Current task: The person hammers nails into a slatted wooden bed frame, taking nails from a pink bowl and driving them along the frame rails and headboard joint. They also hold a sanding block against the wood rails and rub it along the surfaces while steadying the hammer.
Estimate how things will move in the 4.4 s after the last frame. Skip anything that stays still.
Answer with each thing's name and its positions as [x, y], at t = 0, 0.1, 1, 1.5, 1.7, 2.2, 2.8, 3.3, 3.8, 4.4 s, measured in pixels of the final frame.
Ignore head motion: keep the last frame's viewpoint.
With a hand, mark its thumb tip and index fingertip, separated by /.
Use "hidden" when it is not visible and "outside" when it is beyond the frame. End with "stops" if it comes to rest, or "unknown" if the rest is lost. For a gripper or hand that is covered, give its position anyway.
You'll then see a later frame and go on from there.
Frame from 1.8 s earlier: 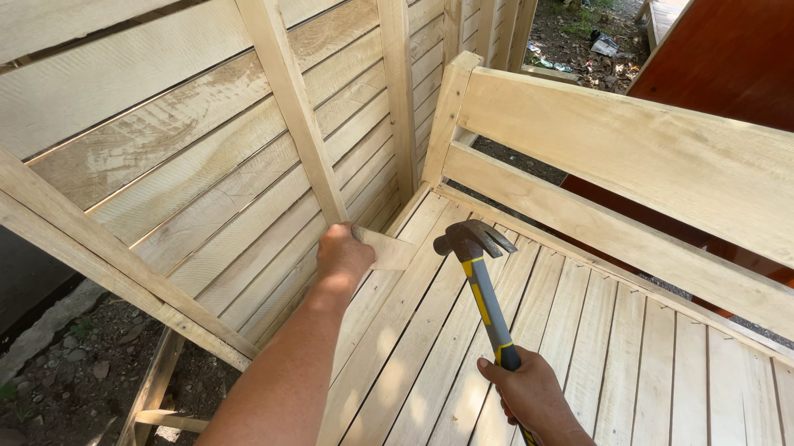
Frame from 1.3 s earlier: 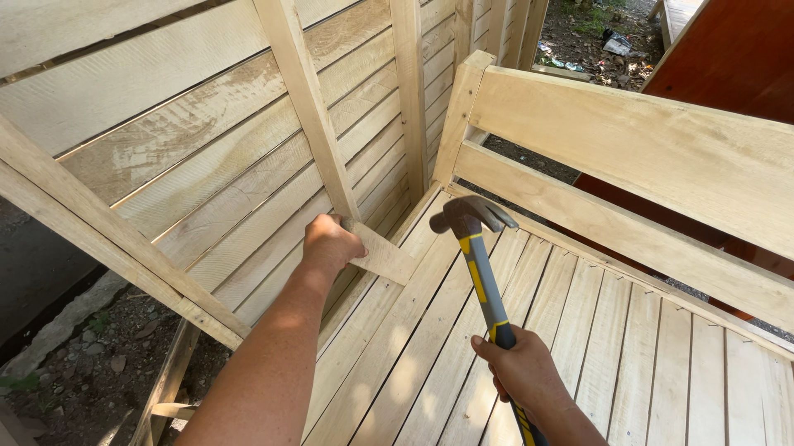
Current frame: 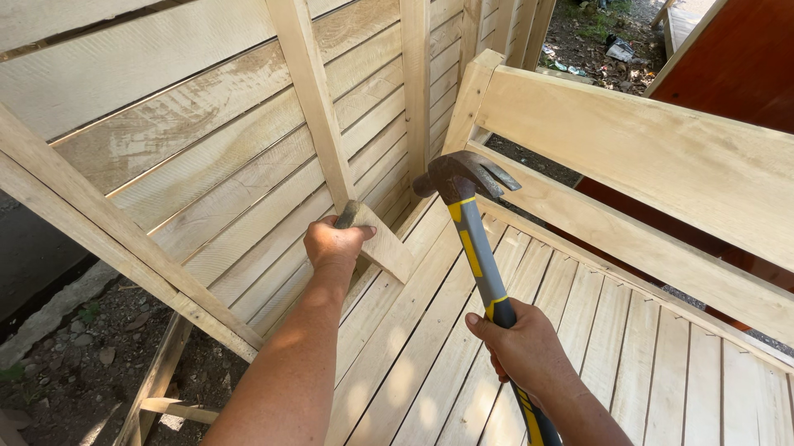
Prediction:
claw hammer with grey and yellow handle: [489, 282] [488, 269] [495, 252] [449, 231] [459, 209] [472, 204] [485, 261] [491, 277] [507, 347] [500, 374]
wedge-shaped wooden block: [381, 244] [383, 241] [377, 239] [370, 244] [376, 241] [381, 238] [398, 247] [407, 251] [411, 245] [436, 237]
left hand: [374, 230]/[347, 228] [378, 223]/[354, 223] [383, 217]/[367, 220] [395, 220]/[378, 226] [396, 224]/[380, 228] [409, 228]/[394, 229] [421, 238]/[404, 235] [425, 244]/[407, 240] [429, 251]/[411, 244] [432, 247]/[427, 236]
right hand: [467, 319]/[484, 338] [466, 304]/[485, 323] [485, 292]/[513, 312] [452, 269]/[481, 277] [447, 248]/[481, 264] [451, 250]/[482, 266] [483, 308]/[512, 322] [480, 323]/[506, 341] [493, 383]/[510, 399] [488, 412]/[507, 429]

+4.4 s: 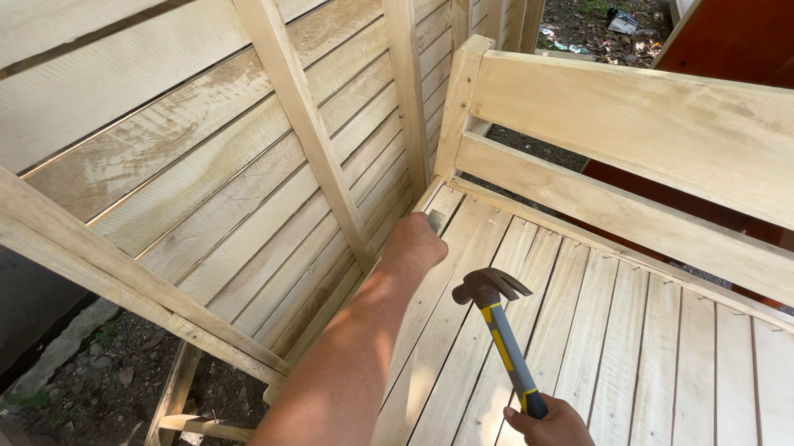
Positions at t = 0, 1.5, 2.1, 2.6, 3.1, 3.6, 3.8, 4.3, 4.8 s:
claw hammer with grey and yellow handle: [516, 369] [527, 307] [496, 315] [489, 304] [498, 302] [527, 297] [495, 300] [506, 298] [489, 293]
wedge-shaped wooden block: [433, 235] [432, 254] [425, 259] stops
left hand: [433, 245]/[428, 234] [431, 279]/[425, 220] [433, 255]/[428, 233] [432, 261]/[426, 247] [363, 374]/[364, 342] [371, 399]/[363, 346] [368, 401]/[364, 345] [372, 405]/[367, 344] [428, 310]/[392, 264]
right hand: [506, 410]/[527, 426] [505, 337]/[530, 362] [491, 351]/[514, 372] [486, 343]/[509, 363] [494, 346]/[512, 361] [496, 333]/[515, 353] [489, 347]/[507, 366] [489, 338]/[510, 351] [489, 341]/[509, 353]

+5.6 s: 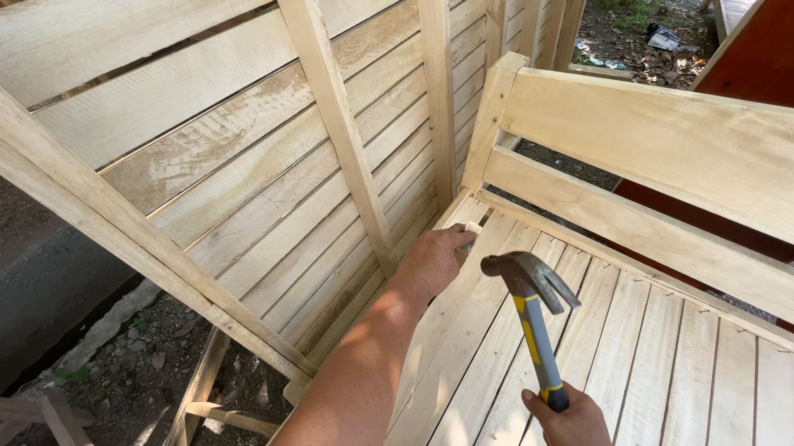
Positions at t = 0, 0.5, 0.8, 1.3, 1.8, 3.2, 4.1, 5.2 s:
claw hammer with grey and yellow handle: [541, 357] [465, 350] [457, 352] [453, 331] [452, 351] [463, 379] [504, 358] [506, 371]
wedge-shaped wooden block: [463, 248] [468, 241] [468, 238] [468, 237] [467, 235] [461, 237] [430, 282] hidden
left hand: [458, 252]/[477, 232] [459, 242]/[476, 241] [456, 246]/[476, 239] [454, 246]/[475, 238] [458, 246]/[476, 236] [466, 252]/[466, 236] [430, 307]/[424, 299] [447, 267]/[445, 262]
right hand: [526, 392]/[541, 410] [463, 386]/[475, 385] [454, 382]/[469, 384] [451, 367]/[463, 374] [451, 385]/[465, 381] [474, 423]/[482, 409] [518, 407]/[521, 417] [493, 413]/[513, 425]

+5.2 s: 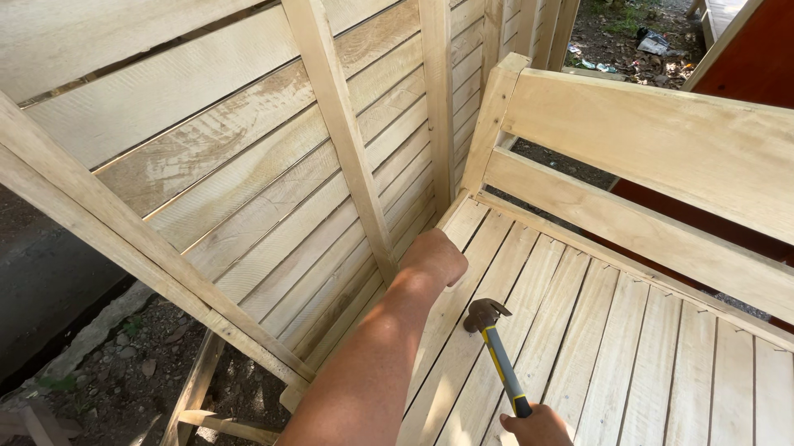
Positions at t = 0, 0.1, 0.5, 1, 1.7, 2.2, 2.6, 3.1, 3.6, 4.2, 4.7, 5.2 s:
claw hammer with grey and yellow handle: [506, 373] [501, 373] [480, 366] [490, 361] [498, 360] [481, 360] [524, 380] [498, 376] [493, 410] [499, 423] [499, 422] [500, 413]
wedge-shaped wooden block: hidden hidden [449, 265] [452, 265] [454, 260] [449, 264] [418, 339] [409, 296] [404, 303] stops
pink bowl of nails: hidden hidden hidden hidden hidden hidden hidden outside outside [365, 444] stops
small steel nail: hidden hidden hidden hidden hidden hidden hidden hidden hidden hidden [359, 423] [377, 404]
left hand: [450, 269]/[447, 264] [461, 260]/[457, 257] [451, 255]/[450, 249] [447, 256]/[447, 250] [450, 248]/[450, 242] [439, 253]/[437, 249] [391, 387]/[383, 370] [399, 362]/[374, 332] outside outside/[376, 441] [361, 422]/[368, 410] [377, 405]/[376, 399]
right hand: [495, 416]/[514, 427] [491, 410]/[510, 420] [477, 405]/[492, 406] [484, 402]/[501, 415] [493, 398]/[508, 413] [477, 408]/[498, 411] [527, 430]/[536, 431] [494, 412]/[511, 424] [485, 444]/outside outside outside [495, 445]/outside

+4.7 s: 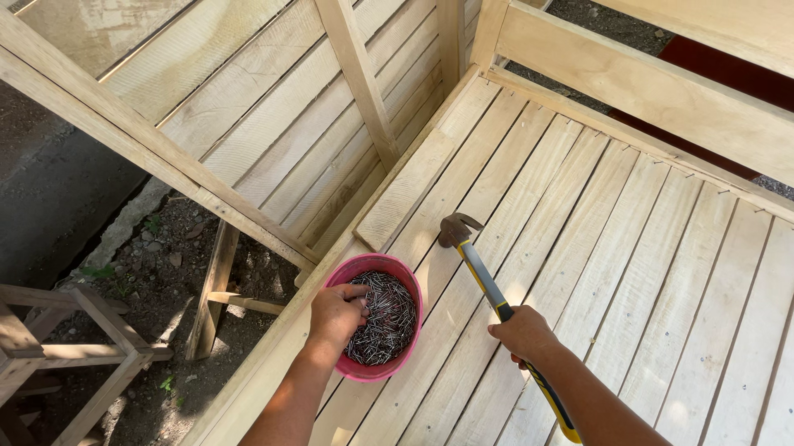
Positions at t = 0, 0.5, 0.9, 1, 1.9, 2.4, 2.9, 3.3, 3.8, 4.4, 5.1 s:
claw hammer with grey and yellow handle: [495, 299] [497, 291] [503, 285] [503, 283] [501, 272] [499, 277] [497, 264] [486, 263] [496, 247] [499, 247] [477, 251]
small steel nail: [363, 299] [379, 282] [376, 276] [378, 260] [436, 205] [437, 207] [440, 208] [439, 210] hidden hidden hidden
left hand: [365, 297]/[372, 288] [379, 283]/[379, 278] [376, 279]/[378, 272] [376, 261]/[378, 256] [439, 204]/[439, 204] [439, 206]/[439, 205] [441, 209]/[440, 211] [437, 211]/[439, 213] [441, 249]/[433, 233] [436, 253]/[430, 224] [437, 254]/[434, 224]
right hand: [490, 328]/[502, 334] [489, 316]/[505, 329] [493, 310]/[509, 324] [493, 307]/[508, 322] [493, 305]/[505, 315] [491, 309]/[503, 321] [489, 295]/[507, 314] [484, 296]/[497, 313] [487, 277]/[504, 296] [479, 277]/[493, 294] [472, 284]/[486, 299]

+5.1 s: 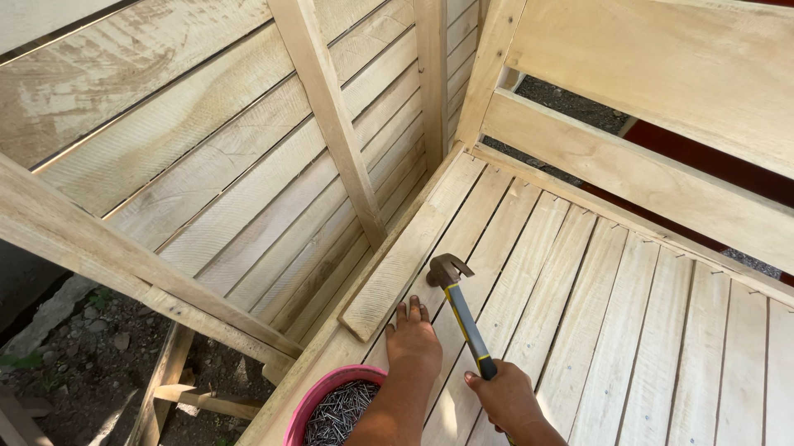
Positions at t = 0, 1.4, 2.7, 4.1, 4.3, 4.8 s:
claw hammer with grey and yellow handle: [471, 336] [479, 332] [524, 348] [564, 381] stops
left hand: [428, 337]/[422, 302] [423, 329]/[421, 299] [420, 331]/[417, 299] [436, 357]/[410, 298] [486, 363]/[430, 316] [535, 404]/[489, 368]
right hand: [468, 376]/[485, 393] [482, 372]/[497, 381] [511, 386]/[529, 394] [549, 406]/[572, 419] [551, 409]/[571, 423] [552, 404]/[564, 428]

